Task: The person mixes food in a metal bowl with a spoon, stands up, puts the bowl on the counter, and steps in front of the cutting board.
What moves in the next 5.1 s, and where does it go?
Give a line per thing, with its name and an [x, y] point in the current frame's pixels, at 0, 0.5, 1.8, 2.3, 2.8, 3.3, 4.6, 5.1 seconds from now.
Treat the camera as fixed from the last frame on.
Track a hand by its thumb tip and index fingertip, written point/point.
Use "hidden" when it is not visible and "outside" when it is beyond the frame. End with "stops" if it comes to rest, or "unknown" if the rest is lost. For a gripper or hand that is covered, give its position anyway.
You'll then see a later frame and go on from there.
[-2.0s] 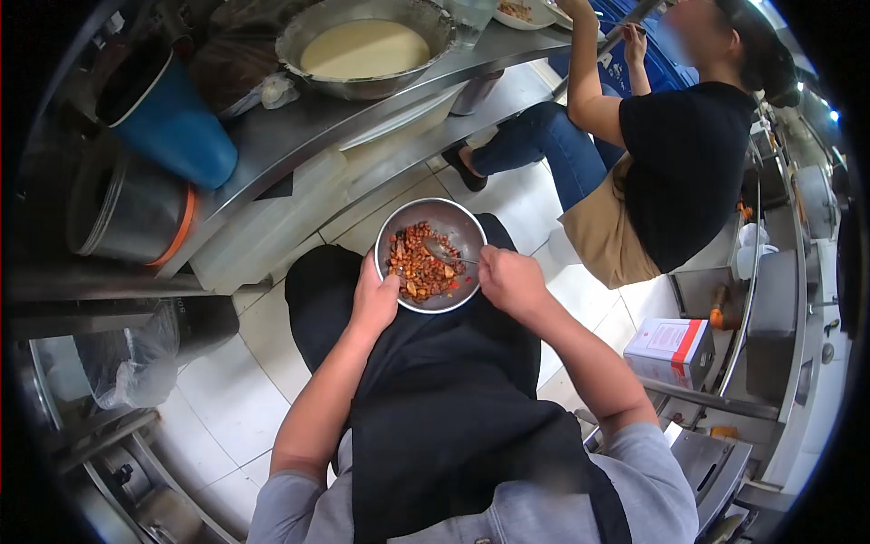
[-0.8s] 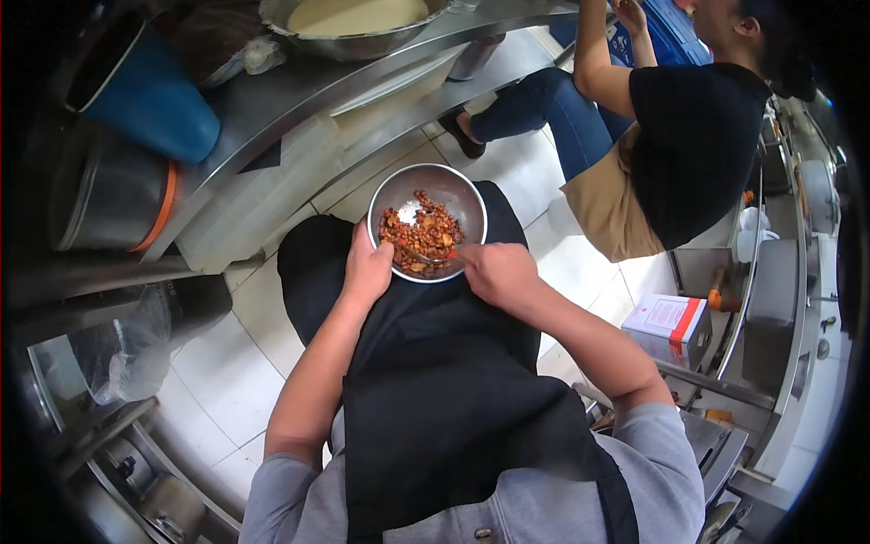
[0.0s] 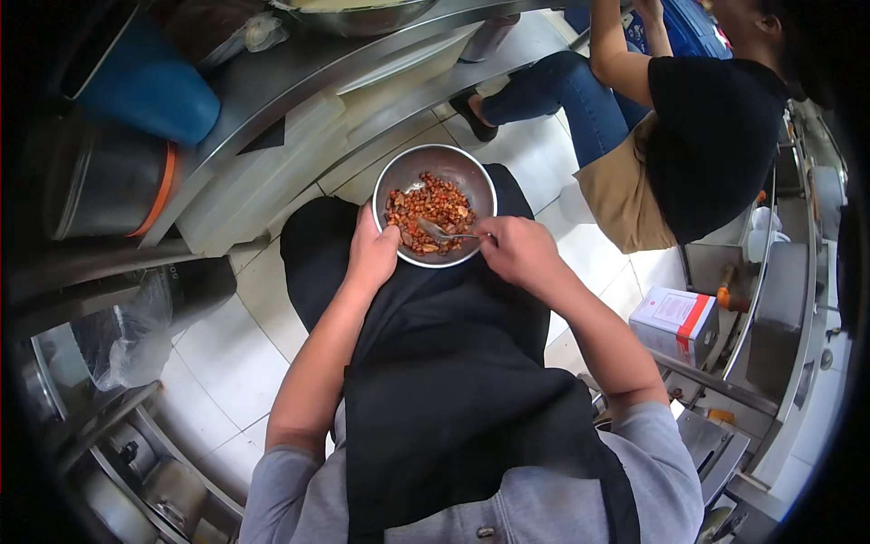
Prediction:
metal spoon: [447, 235] [455, 224] [445, 230] [453, 228] [452, 238] [473, 182] [471, 224] [461, 227]
right hand: [486, 241]/[482, 241] [498, 227]/[495, 227] [475, 239]/[476, 238] [487, 236]/[489, 236] [487, 241]/[486, 240] [506, 201]/[509, 200] [510, 241]/[509, 235] [476, 220]/[480, 216]

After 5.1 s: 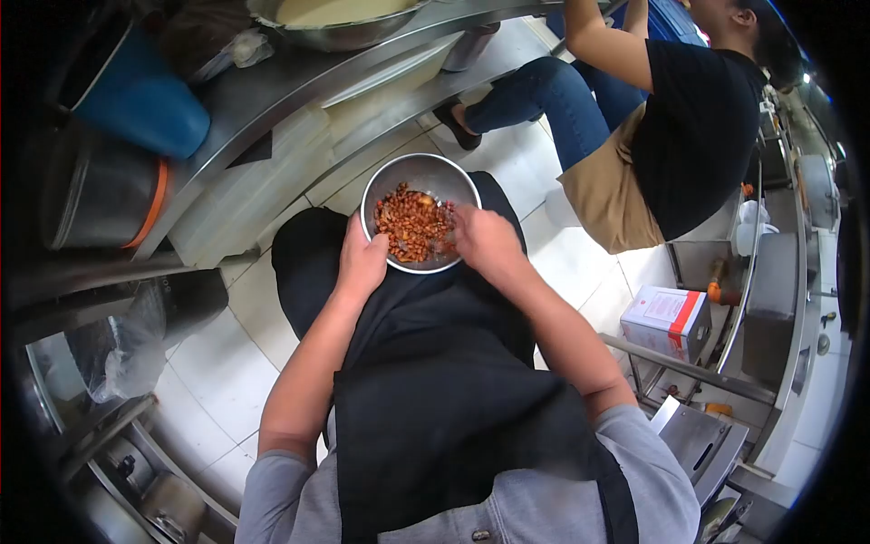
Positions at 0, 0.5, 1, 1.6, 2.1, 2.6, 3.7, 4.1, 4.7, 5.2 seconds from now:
metal spoon: [446, 234] [428, 237] [449, 206] [431, 244] [449, 222] [450, 225] [459, 223] [457, 220] [464, 200] [456, 194]
right hand: [460, 226]/[464, 222] [460, 245]/[464, 250] [475, 224]/[477, 219] [462, 257]/[467, 256] [477, 246]/[476, 240] [485, 240]/[488, 238] [488, 235]/[489, 231] [484, 238]/[487, 242] [487, 223]/[481, 220] [475, 223]/[473, 219]

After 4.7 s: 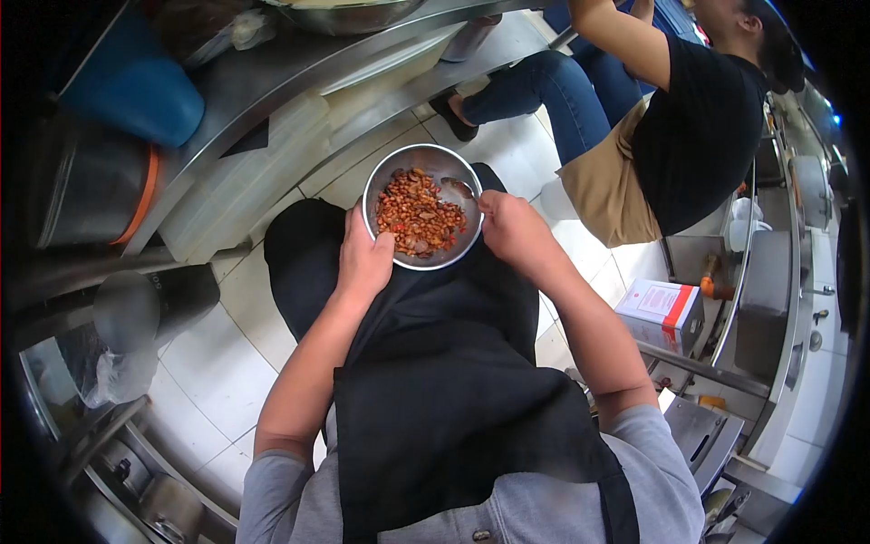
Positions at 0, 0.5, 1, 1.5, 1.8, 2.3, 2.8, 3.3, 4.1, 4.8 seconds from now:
metal spoon: [468, 192] [459, 186] [462, 205] [447, 205] [428, 204] [435, 197] [455, 243] [464, 179] [450, 238] [451, 186]
right hand: [491, 216]/[485, 212] [479, 215]/[476, 211] [483, 227]/[483, 228] [470, 230]/[473, 226] [459, 230]/[460, 219] [464, 218]/[470, 215] [478, 251]/[486, 250] [486, 202]/[487, 194] [480, 245]/[482, 244] [472, 205]/[477, 203]

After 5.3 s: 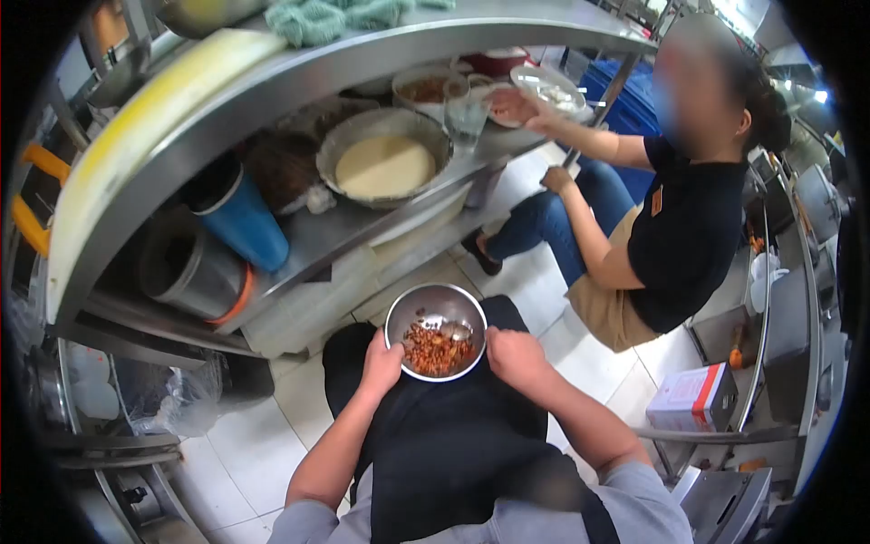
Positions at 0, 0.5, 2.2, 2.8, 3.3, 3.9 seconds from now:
metal spoon: [469, 332] [428, 360] hidden hidden hidden hidden
left hand: [399, 347]/[399, 326] [378, 347]/[384, 324] [98, 151]/[96, 141] [93, 155]/[96, 140] unknown
right hand: [495, 347]/[497, 344] [477, 343]/[462, 316] [326, 133]/[318, 114] [411, 333]/[403, 319] [574, 489]/[577, 470] [100, 413]/[128, 417]

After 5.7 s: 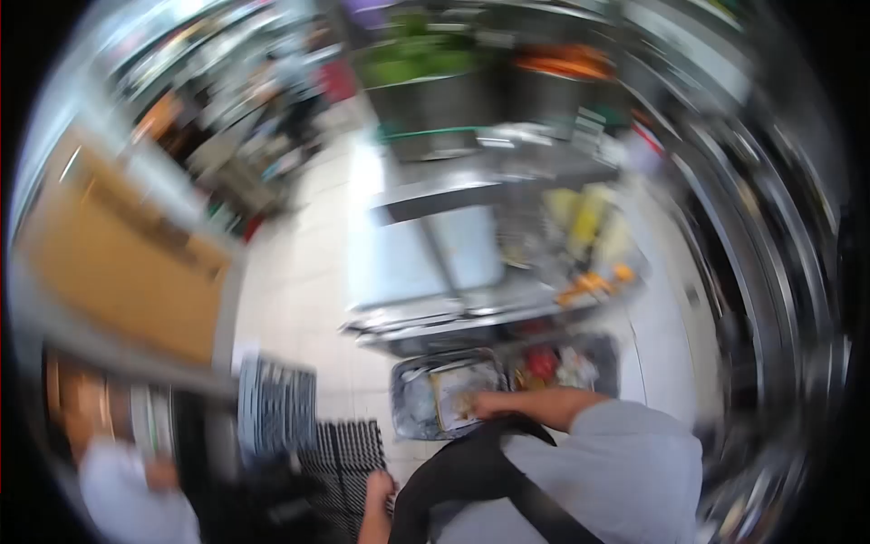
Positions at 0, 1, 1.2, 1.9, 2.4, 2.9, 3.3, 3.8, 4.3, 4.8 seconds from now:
empty steel mixing bowl: hidden outside outside [542, 525] [315, 289] [324, 224] [335, 192] [342, 179] [386, 168] [387, 153]
left hand: [399, 475]/[395, 480] [355, 438]/[343, 437] [376, 424]/[367, 424] [379, 406]/[376, 406] [260, 268]/[286, 274] [288, 229]/[301, 218] [310, 195]/[308, 195] [317, 181]/[320, 180] [355, 157]/[366, 162] [361, 147]/[369, 136]
right hand: [479, 416]/[480, 413] outside outside [511, 507]/[508, 510] [279, 331]/[273, 322] [357, 172]/[366, 164] [357, 157]/[365, 155] [345, 129]/[352, 132] [178, 87]/[194, 91] [161, 124]/[170, 144]

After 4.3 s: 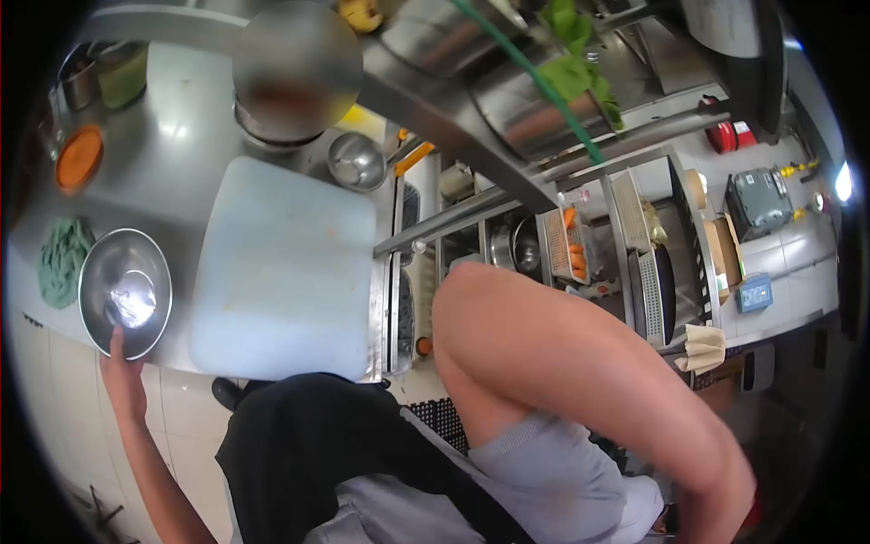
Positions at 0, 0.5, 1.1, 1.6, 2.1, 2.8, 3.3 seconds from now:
empty steel mixing bowl: [125, 294] [133, 264] stops
black-handled knife: hidden hidden hidden hidden hidden [438, 398] [408, 335]
left hand: [113, 331]/[117, 320] [134, 295]/[116, 267] [247, 304]/[243, 280] [289, 340]/[288, 331] [290, 330]/[283, 327] stops
right hand: [801, 416]/[777, 419] [750, 431]/[712, 419] [373, 393]/[365, 395] [376, 380]/[375, 381] [357, 362]/[357, 361] [430, 430]/[437, 437] [409, 346]/[420, 353]

